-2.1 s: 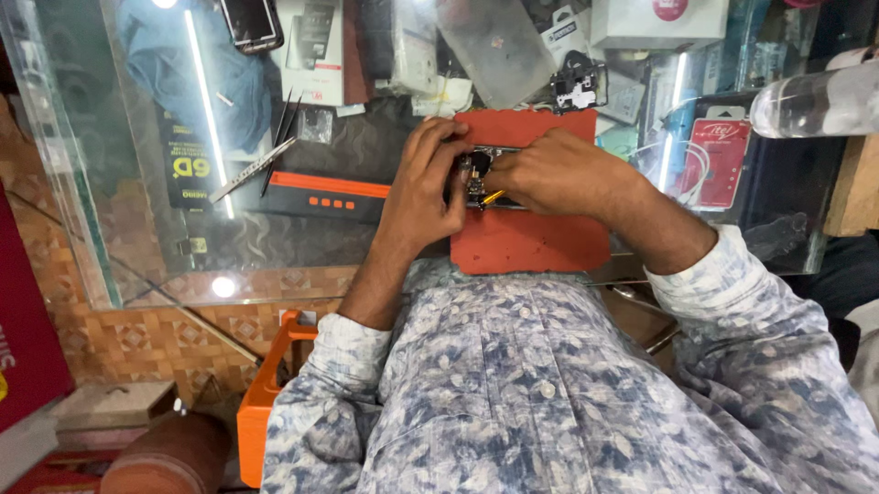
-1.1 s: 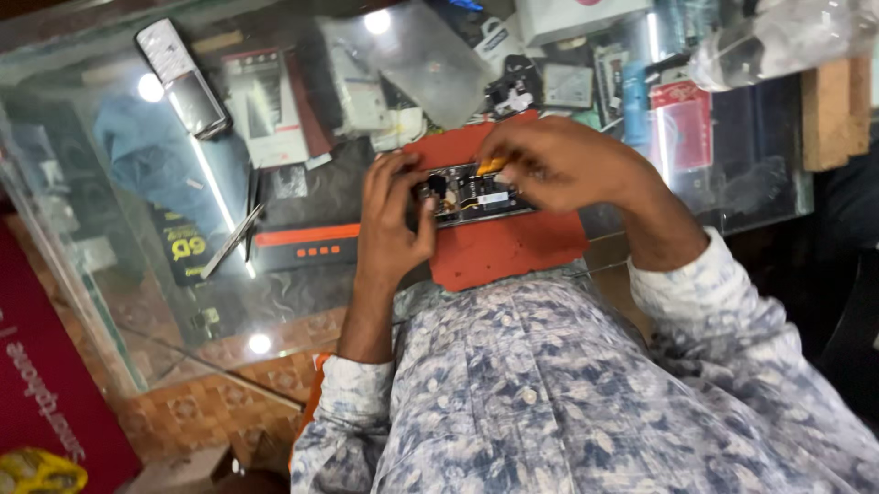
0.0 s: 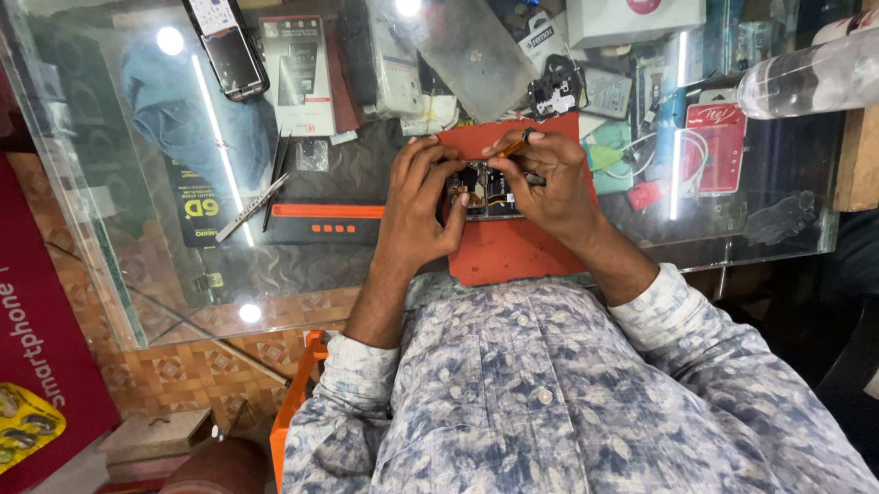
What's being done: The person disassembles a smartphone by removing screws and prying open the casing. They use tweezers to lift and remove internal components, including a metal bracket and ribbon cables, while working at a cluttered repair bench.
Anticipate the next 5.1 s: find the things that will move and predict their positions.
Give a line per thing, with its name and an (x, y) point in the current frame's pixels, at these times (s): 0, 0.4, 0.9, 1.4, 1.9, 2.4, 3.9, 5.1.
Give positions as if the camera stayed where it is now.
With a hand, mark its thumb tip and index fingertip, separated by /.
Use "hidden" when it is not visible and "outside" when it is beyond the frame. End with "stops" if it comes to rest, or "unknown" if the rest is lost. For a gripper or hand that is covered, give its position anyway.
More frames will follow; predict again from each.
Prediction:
orange precision screwdriver: (511, 147) (493, 158) (497, 152) (495, 163) (494, 155) (491, 160) (643, 123) (610, 135)
left hand: (462, 197)/(459, 166) (463, 198)/(460, 166) (463, 196)/(460, 164) (465, 198)/(467, 167) (466, 199)/(469, 171) (464, 199)/(469, 170) (452, 153)/(458, 136) (498, 199)/(478, 125)
right hand: (500, 163)/(531, 136) (479, 169)/(500, 150) (491, 161)/(508, 134) (503, 175)/(512, 163) (487, 162)/(507, 132) (492, 174)/(513, 149) (615, 130)/(695, 91) (597, 163)/(613, 127)

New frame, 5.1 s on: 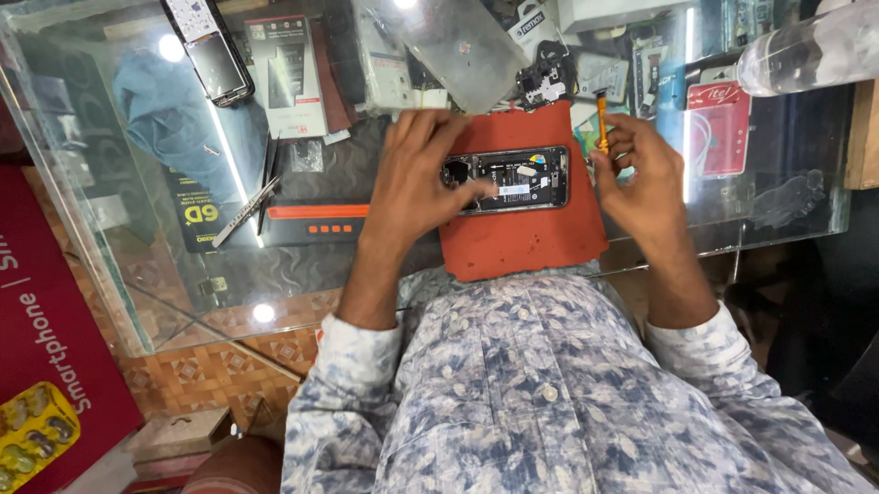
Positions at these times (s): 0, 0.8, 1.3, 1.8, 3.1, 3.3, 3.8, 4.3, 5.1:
opened smartphone: (508, 181) (505, 195) (506, 186) (505, 179) (528, 248) (529, 246) (526, 243) stops
orange precision screwdriver: (602, 123) (556, 91) (552, 95) (560, 102) stops
left hand: (491, 193)/(465, 118) (481, 239)/(456, 171) (490, 226)/(450, 154) (476, 202)/(449, 145) (503, 265)/(499, 203) (504, 261)/(499, 197) (502, 252)/(498, 181) (511, 252)/(492, 174) (504, 269)/(489, 184)
right hand: (594, 151)/(609, 113) (577, 104)/(569, 83) (583, 107)/(563, 86) (565, 142)/(565, 111) (552, 285)/(573, 208) (553, 282)/(571, 208) (552, 281)/(571, 203) (549, 254)/(571, 187) (555, 244)/(566, 208)

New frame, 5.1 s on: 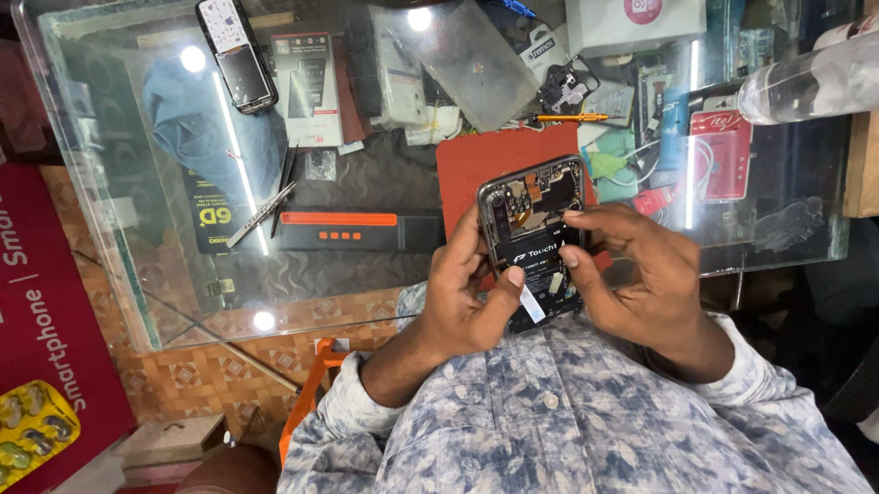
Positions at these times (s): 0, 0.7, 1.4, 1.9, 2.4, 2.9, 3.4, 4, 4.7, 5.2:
opened smartphone: (537, 242) (472, 244) (395, 287) (414, 289) (514, 294) (562, 301) (558, 299) (557, 294) (551, 290) (551, 288)
silver perforated tweezers: (260, 215) (260, 215) (260, 215) (347, 166) (713, 265) (681, 329) (651, 322) (626, 329) (610, 327) (615, 321)
left hand: (516, 269)/(503, 189) (451, 253)/(451, 197) (375, 298)/(362, 228) (415, 322)/(378, 214) (530, 359)/(476, 226) (585, 369)/(545, 258) (586, 367)/(541, 258) (583, 361)/(534, 260) (557, 334)/(519, 259) (574, 355)/(522, 260)
right hand: (565, 247)/(576, 213) (538, 224)/(544, 188) (325, 192)/(293, 174) (384, 171)/(378, 154) (642, 256)/(672, 238) (602, 311)/(626, 299) (577, 318)/(602, 294) (561, 327)/(582, 297) (558, 335)/(565, 296) (560, 334)/(576, 286)

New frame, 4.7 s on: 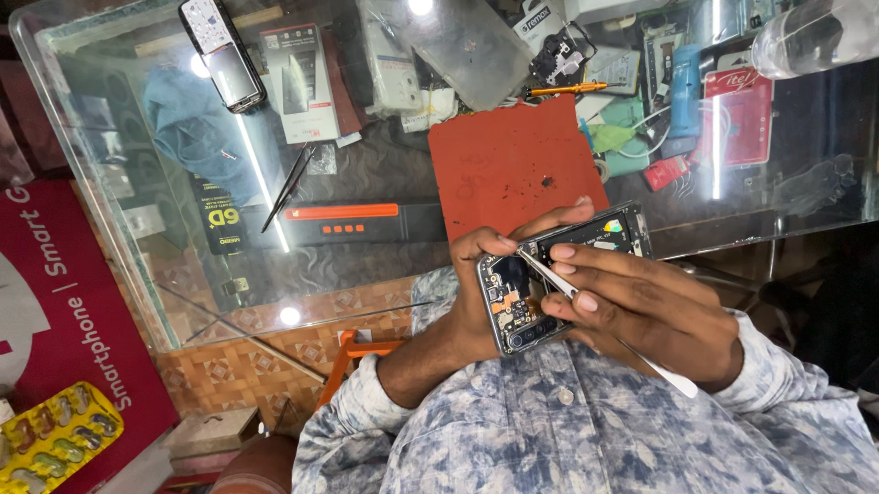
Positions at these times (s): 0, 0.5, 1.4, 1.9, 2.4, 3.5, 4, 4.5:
opened smartphone: (552, 279) (551, 278) (549, 274) (518, 289) (514, 294) (515, 298) (514, 286) (514, 283)
silver perforated tweezers: (607, 321) (611, 315) (657, 302) (698, 266) (688, 264) (687, 220) (722, 223) (692, 291)
left hand: (560, 324)/(517, 249) (579, 345)/(519, 251) (573, 342)/(516, 204) (530, 284)/(493, 214) (529, 290)/(492, 222) (530, 293)/(500, 220) (528, 282)/(499, 208) (523, 271)/(497, 192)
right hand: (561, 325)/(563, 288) (564, 324)/(573, 278) (602, 289)/(625, 267) (632, 253)/(666, 229) (626, 252)/(681, 224) (634, 230)/(672, 205) (672, 225)/(700, 201) (629, 279)/(663, 259)

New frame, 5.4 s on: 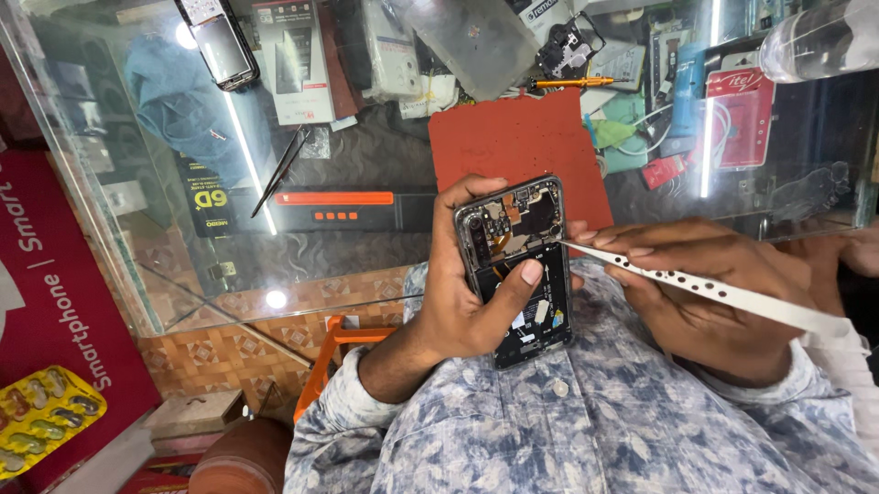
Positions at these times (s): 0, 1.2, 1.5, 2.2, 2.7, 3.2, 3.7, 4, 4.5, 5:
opened smartphone: (516, 270) (528, 273) (532, 271) (532, 267) (536, 278) (534, 274) (535, 277) (529, 269) (515, 282) (515, 255)
silver perforated tweezers: (703, 287) (701, 281) (695, 282) (688, 313) (699, 307) (688, 313) (656, 305) (678, 303) (748, 323) (712, 220)
left hand: (534, 263)/(505, 187) (544, 269)/(515, 193) (544, 269)/(513, 191) (546, 273)/(510, 206) (544, 273)/(512, 198) (547, 271)/(512, 193) (540, 268)/(508, 183) (544, 268)/(508, 200) (509, 248)/(527, 183) (502, 221)/(539, 195)
right hand: (614, 286)/(622, 254) (645, 267)/(682, 244) (642, 267)/(681, 246) (629, 283)/(676, 265) (638, 283)/(683, 262) (629, 285)/(681, 269) (610, 283)/(654, 269) (625, 282)/(668, 262) (673, 276)/(730, 262) (673, 178)/(696, 168)

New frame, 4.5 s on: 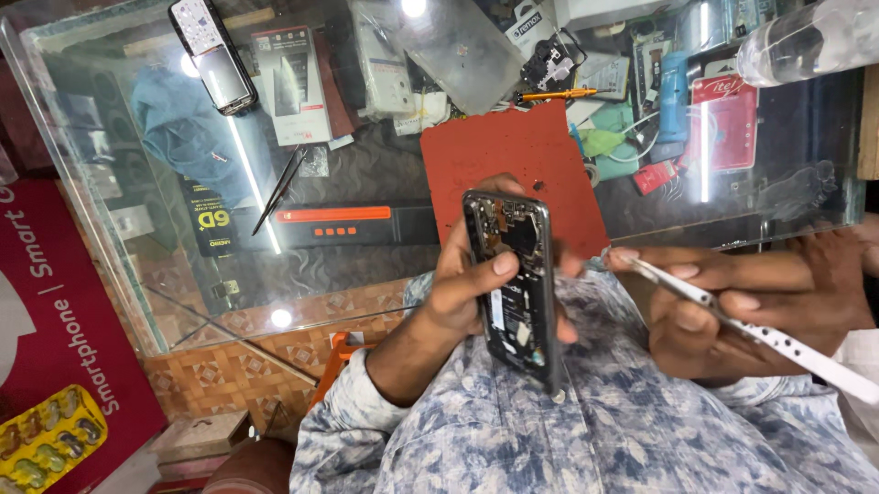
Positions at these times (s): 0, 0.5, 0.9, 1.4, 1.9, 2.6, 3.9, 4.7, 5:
opened smartphone: (512, 288) (513, 262) (521, 228) (585, 239) (652, 259) (599, 269) (620, 252) (711, 224) (711, 214)
silver perforated tweezers: (749, 327) (711, 225) (643, 173) (582, 126) stops
left hand: (505, 255)/(522, 192) (499, 230)/(535, 203) (496, 186)/(543, 167) (577, 186)/(610, 184) (664, 221)/(671, 212) (608, 232)/(618, 217) (636, 218)/(641, 207) (736, 191)/(737, 186) (738, 182)/(736, 170)
right hand: (665, 279)/(719, 263) (664, 184)/(686, 174) (594, 125)/(624, 77) (806, 147)/(821, 143) (809, 131)/(823, 121) (756, 78)/(776, 68) (800, 167)/(794, 170) (852, 185)/(842, 174) (789, 194)/(794, 179)

